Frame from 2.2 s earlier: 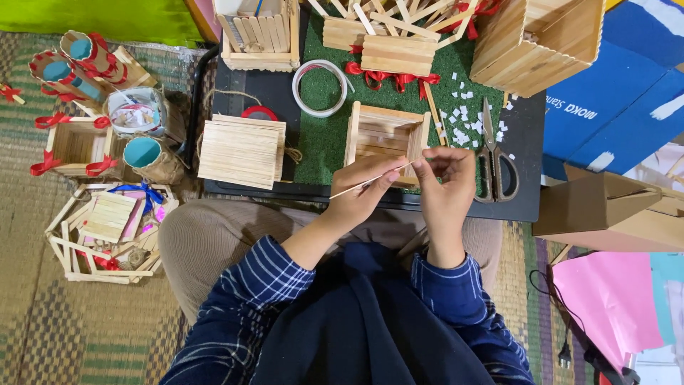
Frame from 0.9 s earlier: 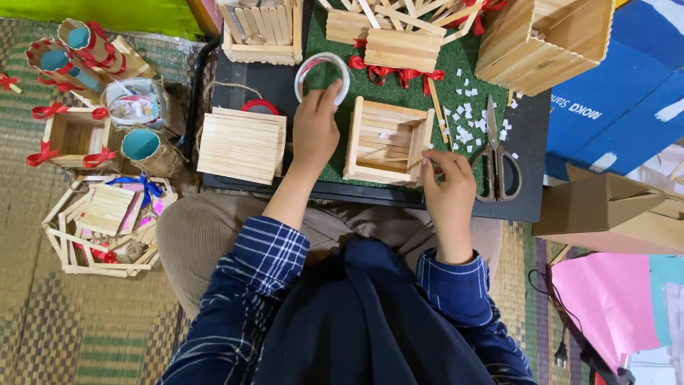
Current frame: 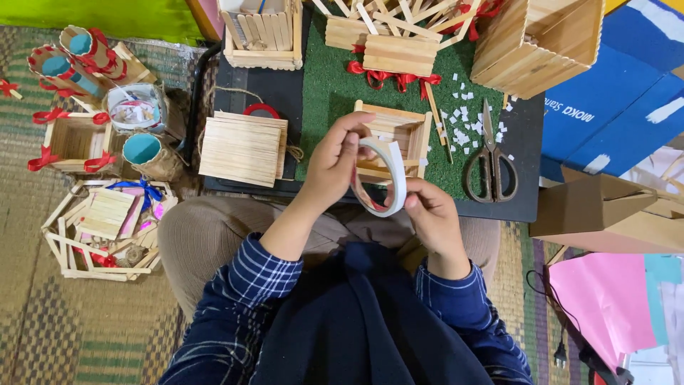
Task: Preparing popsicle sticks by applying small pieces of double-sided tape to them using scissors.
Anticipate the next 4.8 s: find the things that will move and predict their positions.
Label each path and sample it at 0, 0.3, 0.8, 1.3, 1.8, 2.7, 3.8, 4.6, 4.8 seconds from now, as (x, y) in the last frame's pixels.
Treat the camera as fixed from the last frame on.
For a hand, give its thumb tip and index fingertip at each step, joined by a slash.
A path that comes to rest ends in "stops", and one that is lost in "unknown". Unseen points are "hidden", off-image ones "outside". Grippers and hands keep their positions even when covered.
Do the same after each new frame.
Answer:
roll of white double-sided tape: (378, 176) (408, 152) (410, 163) (405, 175) (391, 158) (382, 146) (383, 152) (372, 144) (377, 145)
dark-handled metal scissors: (489, 154) (489, 154) (489, 154) (489, 154) (487, 148) (454, 222) (449, 213) (435, 215) (422, 215)
left hand: (353, 133)/(373, 116) (397, 169)/(402, 142) (406, 188)/(409, 189) (408, 190)/(405, 193) (377, 166)/(383, 174) (372, 157)/(385, 141) (376, 164)/(392, 153) (365, 142)/(364, 105) (387, 157)/(383, 121)
right hand: (405, 201)/(392, 192) (399, 183)/(401, 172) (457, 174)/(455, 144) (502, 191)/(572, 178) (475, 170)/(500, 168) (474, 264)/(428, 225) (466, 262)/(428, 221) (430, 241)/(448, 222) (402, 253)/(439, 220)

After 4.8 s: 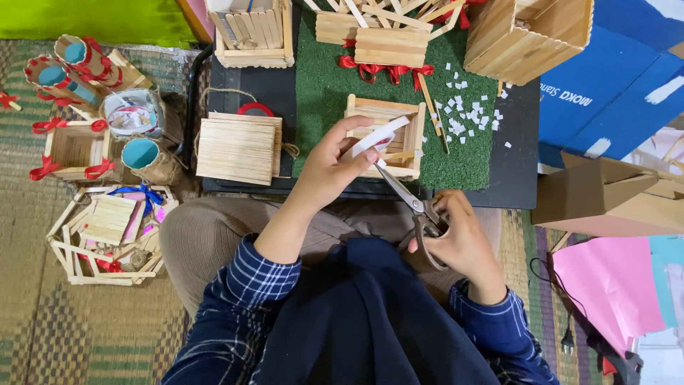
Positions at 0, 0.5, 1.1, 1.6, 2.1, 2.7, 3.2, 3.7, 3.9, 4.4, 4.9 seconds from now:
roll of white double-sided tape: (369, 141) (359, 139) (372, 146) (373, 148) (348, 140) (358, 138) (355, 128) (359, 120) (371, 118) (386, 139) (381, 135)
dark-handled metal scissors: (419, 210) (422, 214) (430, 214) (432, 210) (423, 211) (407, 209) (400, 213) (462, 205) (434, 211) (433, 211) (436, 206)
left hand: (379, 152)/(375, 117) (369, 148)/(368, 119) (356, 170)/(374, 156) (362, 165)/(381, 154) (346, 132)/(340, 100) (369, 153)/(365, 112) (367, 150)/(355, 106) (345, 139)/(346, 95) (355, 149)/(366, 113) (368, 168)/(388, 151) (368, 163)/(386, 145)
right hand: (400, 249)/(436, 214) (405, 261)/(432, 218) (452, 267)/(406, 216) (444, 263)/(416, 222) (404, 255)/(428, 215) (388, 242)/(424, 214) (385, 251)/(417, 214) (457, 241)/(440, 213) (447, 264)/(415, 221) (446, 260)/(415, 220) (436, 252)/(427, 221)

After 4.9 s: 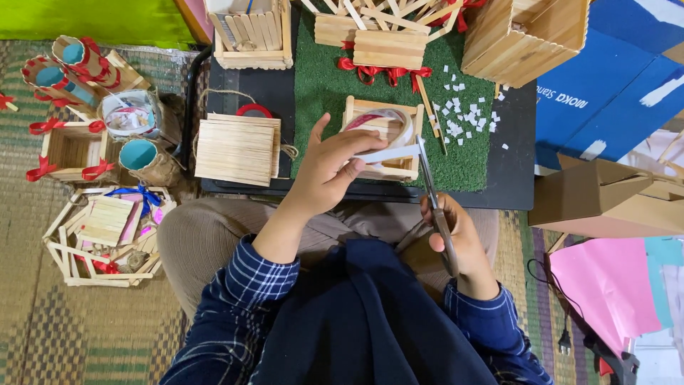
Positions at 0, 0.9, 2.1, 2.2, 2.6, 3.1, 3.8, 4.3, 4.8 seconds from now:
roll of white double-sided tape: (381, 135) (324, 124) (330, 122) (330, 120) (367, 115) (382, 136) (342, 115) (335, 109) (334, 108)
dark-handled metal scissors: (435, 206) (417, 199) (421, 194) (422, 193) (425, 206) (426, 198) (445, 185) (415, 197) (402, 201)
left hand: (367, 163)/(385, 145) (370, 146)/(376, 152) (347, 148)/(331, 141) (339, 138)/(337, 140) (350, 139)/(349, 137) (367, 161)/(366, 156) (341, 127)/(337, 134) (344, 127)/(323, 73) (372, 158)/(363, 95)
right hand: (435, 252)/(426, 221) (393, 224)/(436, 203) (393, 229)/(438, 203) (393, 229)/(438, 203) (421, 255)/(414, 210) (432, 251)/(414, 210) (433, 226)/(436, 200) (392, 237)/(426, 204) (379, 236)/(418, 205)

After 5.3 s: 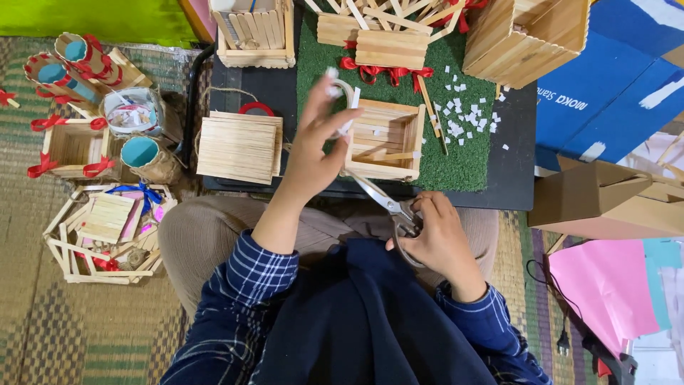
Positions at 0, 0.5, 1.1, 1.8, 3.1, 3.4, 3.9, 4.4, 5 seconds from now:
roll of white double-sided tape: (337, 107) (339, 100) (384, 133) (368, 125) (356, 89) (356, 89) (356, 89) (343, 93) (383, 91)
dark-handled metal scissors: (394, 210) (420, 196) (426, 194) (423, 186) (404, 151) (400, 154) (415, 149) (440, 140) (429, 150)
left hand: (348, 135)/(366, 111) (336, 116)/(334, 118) (368, 157)/(367, 148) (364, 141)/(355, 142) (367, 96)/(385, 92) (373, 107)/(381, 105) (354, 109)/(355, 56) (328, 118)/(330, 88) (347, 116)/(364, 80)
right hand: (382, 245)/(413, 212) (396, 235)/(429, 205) (413, 239)/(418, 193) (409, 226)/(424, 198) (384, 183)/(421, 154) (384, 185)/(419, 155) (395, 180)/(430, 150) (412, 176)/(445, 150) (409, 191)/(429, 159)

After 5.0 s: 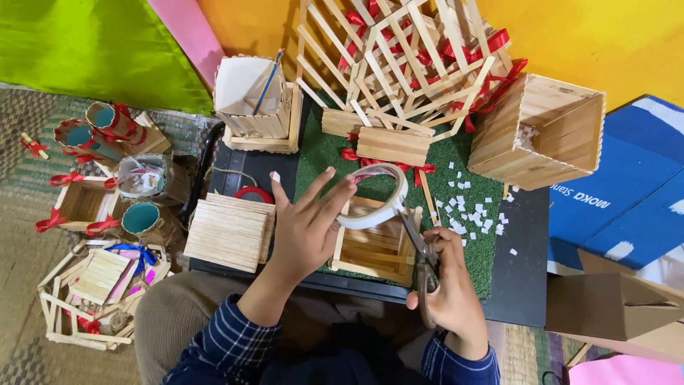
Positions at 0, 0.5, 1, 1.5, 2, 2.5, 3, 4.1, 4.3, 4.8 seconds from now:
roll of white double-sided tape: (373, 196) (374, 192) (332, 181) (327, 221) (327, 221) (327, 221) (312, 179) (387, 220) (379, 214) (351, 187)
dark-handled metal scissors: (422, 253) (418, 255) (438, 241) (404, 250) (383, 254) (400, 248) (434, 255) (463, 270) (468, 277) (428, 260)
left hand: (337, 212)/(353, 185) (343, 209)/(357, 184) (319, 198)/(329, 173) (331, 213)/(317, 152) (347, 217)/(337, 170) (333, 216)/(312, 185) (304, 187)/(316, 179) (363, 234)/(372, 222) (351, 225)/(369, 217) (336, 220)/(343, 196)
right hand: (394, 302)/(424, 259) (392, 306)/(424, 267) (409, 282)/(438, 252) (378, 292)/(418, 257) (369, 293)/(405, 259) (379, 286)/(419, 256) (396, 283)/(430, 255) (432, 255)/(438, 248) (434, 256)/(455, 245) (408, 304)/(418, 258)

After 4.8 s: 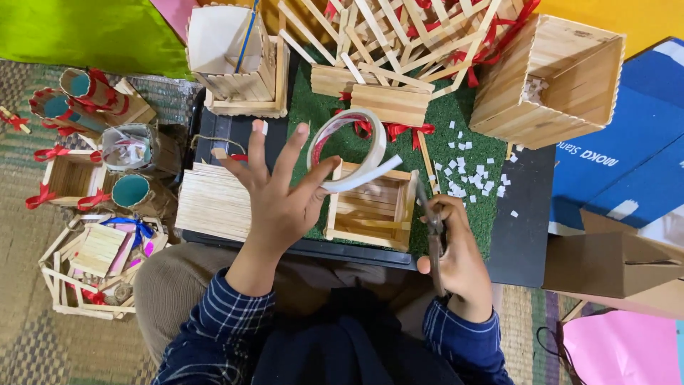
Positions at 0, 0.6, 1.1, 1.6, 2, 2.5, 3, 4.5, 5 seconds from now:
roll of white double-sided tape: (346, 150) (356, 159) (365, 164) (329, 142) (336, 153) stops
dark-handled metal scissors: (433, 227) (431, 227) (427, 228) (451, 215) (437, 212) (402, 223) (389, 225) (384, 229) (384, 237)
left hand: (333, 187)/(340, 161) (339, 190)/(348, 168) (346, 190)/(356, 169) (330, 164)/(324, 157) (352, 186)/(313, 123) (303, 174)/(320, 124) (346, 191)/(316, 125) (340, 202)/(309, 157) (345, 202)/(336, 171)
right hand: (411, 273)/(422, 224) (418, 278)/(419, 224) (416, 279)/(416, 229) (428, 251)/(444, 223) (414, 247)/(437, 222) (384, 247)/(420, 229) (396, 245)/(411, 227) (369, 270)/(403, 229) (370, 282)/(402, 238)

